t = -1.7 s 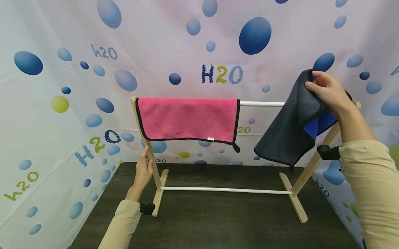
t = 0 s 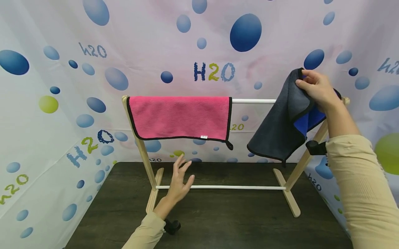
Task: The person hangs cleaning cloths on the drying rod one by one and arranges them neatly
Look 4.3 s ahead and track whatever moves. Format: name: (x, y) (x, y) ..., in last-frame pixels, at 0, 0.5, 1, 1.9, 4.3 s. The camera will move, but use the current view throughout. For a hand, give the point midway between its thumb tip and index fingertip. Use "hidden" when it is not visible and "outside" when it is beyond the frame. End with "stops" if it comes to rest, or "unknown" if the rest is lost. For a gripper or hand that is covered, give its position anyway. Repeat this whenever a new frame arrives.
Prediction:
left hand: (192, 168) (220, 168) (244, 167) (255, 158) unknown

